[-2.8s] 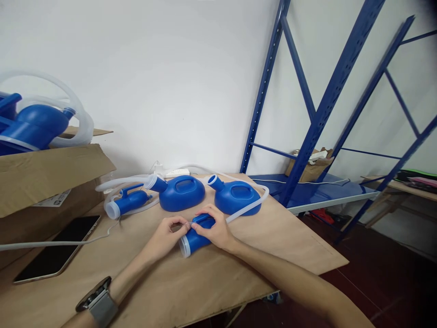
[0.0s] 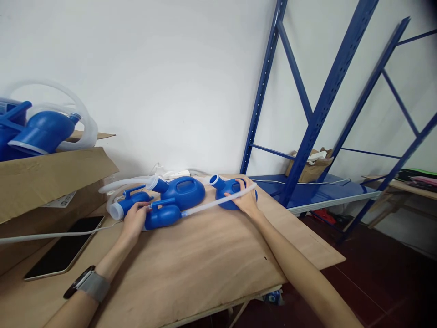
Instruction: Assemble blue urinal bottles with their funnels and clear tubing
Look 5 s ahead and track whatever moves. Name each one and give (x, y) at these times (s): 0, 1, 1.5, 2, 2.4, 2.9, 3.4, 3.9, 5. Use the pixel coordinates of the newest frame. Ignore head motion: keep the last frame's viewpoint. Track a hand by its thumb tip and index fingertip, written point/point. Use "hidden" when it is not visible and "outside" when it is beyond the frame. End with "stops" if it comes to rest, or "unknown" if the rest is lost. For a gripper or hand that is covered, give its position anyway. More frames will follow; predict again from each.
small blue funnel with handle: (163, 216) (188, 219) stops
blue urinal bottle: (232, 194) (236, 199) (238, 200) (237, 201) (238, 202) (237, 202) (237, 205) stops
clear tubing with cap: (249, 190) (254, 216) (269, 215) (262, 216) (264, 215) (272, 221) (274, 226) (277, 229) (277, 229)
left hand: (149, 206)/(149, 203) (213, 179)/(211, 175) (199, 164)/(204, 156) (205, 184)/(206, 181) (209, 185)/(203, 188) (208, 194)/(212, 184) (211, 193)/(207, 193) (221, 186)/(209, 191) (220, 187)/(214, 191)
right hand: (226, 192)/(236, 179) (217, 195)/(225, 187) (218, 194)/(226, 187) (218, 194)/(224, 187) (216, 195)/(222, 189) (215, 197)/(221, 190) (214, 198)/(221, 191) (213, 198)/(220, 191) (223, 191)/(221, 193)

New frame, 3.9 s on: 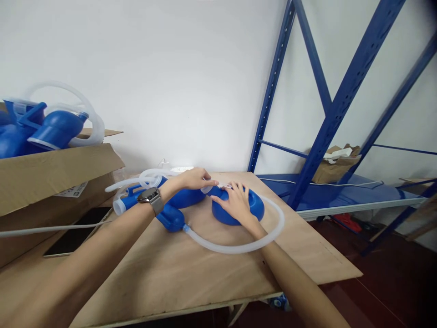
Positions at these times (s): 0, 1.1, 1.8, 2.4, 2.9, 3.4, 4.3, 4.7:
small blue funnel with handle: (172, 219) (172, 219) (172, 219) (171, 224) (165, 214) (167, 214) (182, 223) (191, 212)
blue urinal bottle: (237, 205) (236, 207) (236, 208) (241, 201) (260, 196) (258, 204) (259, 200) (259, 200)
clear tubing with cap: (275, 233) (278, 234) (280, 233) (280, 230) (281, 213) (293, 225) (308, 224) (293, 221)
left hand: (218, 184)/(207, 189) (220, 185)/(214, 189) (219, 186)/(216, 190) (189, 206)/(193, 199) (174, 222)/(177, 200) (175, 223)/(175, 199) (190, 234)/(187, 211) (187, 241)/(198, 216)
right hand: (212, 196)/(221, 189) (223, 190)/(221, 191) (223, 190)/(221, 192) (228, 184)/(226, 187) (241, 180)/(251, 177) (246, 196)/(247, 182) (245, 252)/(234, 218) (254, 221)/(255, 211)

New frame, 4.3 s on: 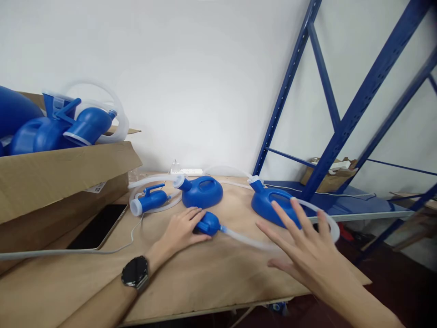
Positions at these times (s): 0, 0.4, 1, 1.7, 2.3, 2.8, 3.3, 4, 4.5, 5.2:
small blue funnel with handle: (207, 224) (217, 213) (235, 189) (249, 177) stops
blue urinal bottle: (277, 206) (277, 206) (276, 196) (270, 194) stops
clear tubing with cap: (334, 230) (306, 227) (296, 219) (283, 215) stops
blue urinal bottle: (202, 192) (202, 192) (202, 192) (201, 191) (201, 205) (206, 211) (207, 212) stops
clear tubing with cap: (147, 180) (147, 180) (147, 180) (147, 180) (144, 184) (142, 186) (150, 188) (149, 182) (164, 182) (164, 182)
left hand: (209, 235)/(206, 213) (206, 242)/(219, 218) (199, 234)/(206, 218) (193, 217)/(200, 209) (180, 203)/(184, 190) (165, 189)/(170, 187) (177, 204)/(180, 205) (171, 191)/(167, 195) (188, 206)/(188, 207) (192, 205)/(176, 214)
right hand: (268, 254)/(260, 221) (265, 225)/(266, 215) (258, 197)/(263, 199) (218, 190)/(219, 177) (185, 193)/(183, 181) (183, 214)/(186, 182) (194, 188)/(194, 196) (191, 187)/(190, 185) (188, 218)/(190, 202) (186, 217)/(189, 206)

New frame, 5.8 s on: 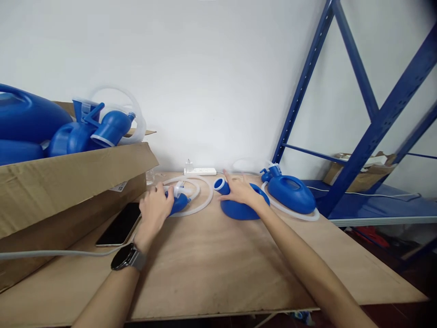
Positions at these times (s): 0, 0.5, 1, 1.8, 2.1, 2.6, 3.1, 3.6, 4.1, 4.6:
blue urinal bottle: (244, 201) (255, 198) stops
small blue funnel with handle: (176, 203) (195, 200) (199, 198) (202, 206) (203, 196) (205, 195) (204, 191) (188, 194) (183, 188) (183, 188)
clear tubing with cap: (188, 180) (188, 180) (188, 180) (188, 180) (188, 180) (188, 180) (188, 180) (204, 179) (200, 211) (198, 214)
clear plastic lid with strap: (167, 209) (177, 207) (190, 203) (161, 191) (168, 201) (188, 227) stops
white plastic rim ring: hidden hidden hidden (193, 211) (195, 200) (197, 201) hidden hidden hidden hidden
left hand: (170, 186)/(164, 186) (196, 209)/(194, 184) (195, 202)/(193, 190) (169, 187)/(165, 181) (186, 195)/(186, 195) (201, 204)/(194, 214) (196, 198)/(189, 186) (182, 191)/(180, 186) (173, 189)/(170, 184) (173, 188)/(169, 184)
right hand: (219, 197)/(222, 170) (199, 209)/(191, 190) (195, 206)/(190, 191) (202, 212)/(194, 197) (205, 204)/(197, 187) (205, 203)/(196, 192) (204, 200)/(196, 184) (204, 198)/(201, 194) (204, 188)/(208, 199) (202, 188)/(201, 198)

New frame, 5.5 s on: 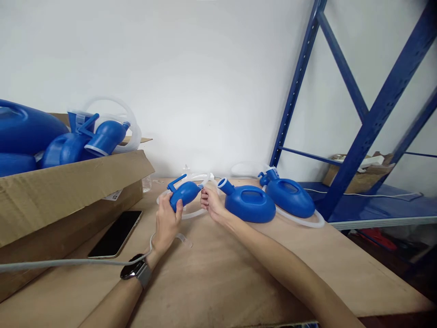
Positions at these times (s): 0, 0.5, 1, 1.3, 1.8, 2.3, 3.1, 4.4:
clear tubing with cap: (193, 214) (195, 219) (196, 224) (196, 221) (197, 222) (197, 221) (196, 219) (191, 215)
left hand: (178, 199)/(173, 192) (183, 200)/(177, 191) (172, 195)/(172, 195) stops

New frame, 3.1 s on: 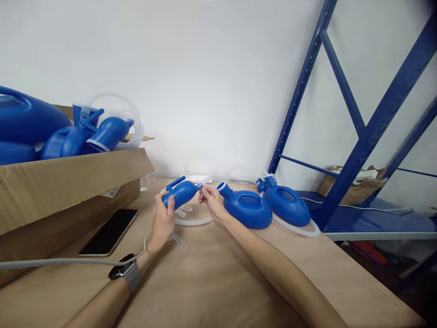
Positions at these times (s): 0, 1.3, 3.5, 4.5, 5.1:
small blue funnel with handle: (181, 193) hidden (192, 200) (202, 213) (217, 203)
clear tubing with cap: (193, 221) (189, 217) (169, 185) (176, 186) (176, 186)
right hand: (200, 185)/(201, 192) (210, 169)/(210, 173) (213, 176)/(211, 175) (209, 213)/(210, 200) (224, 202)/(223, 198)

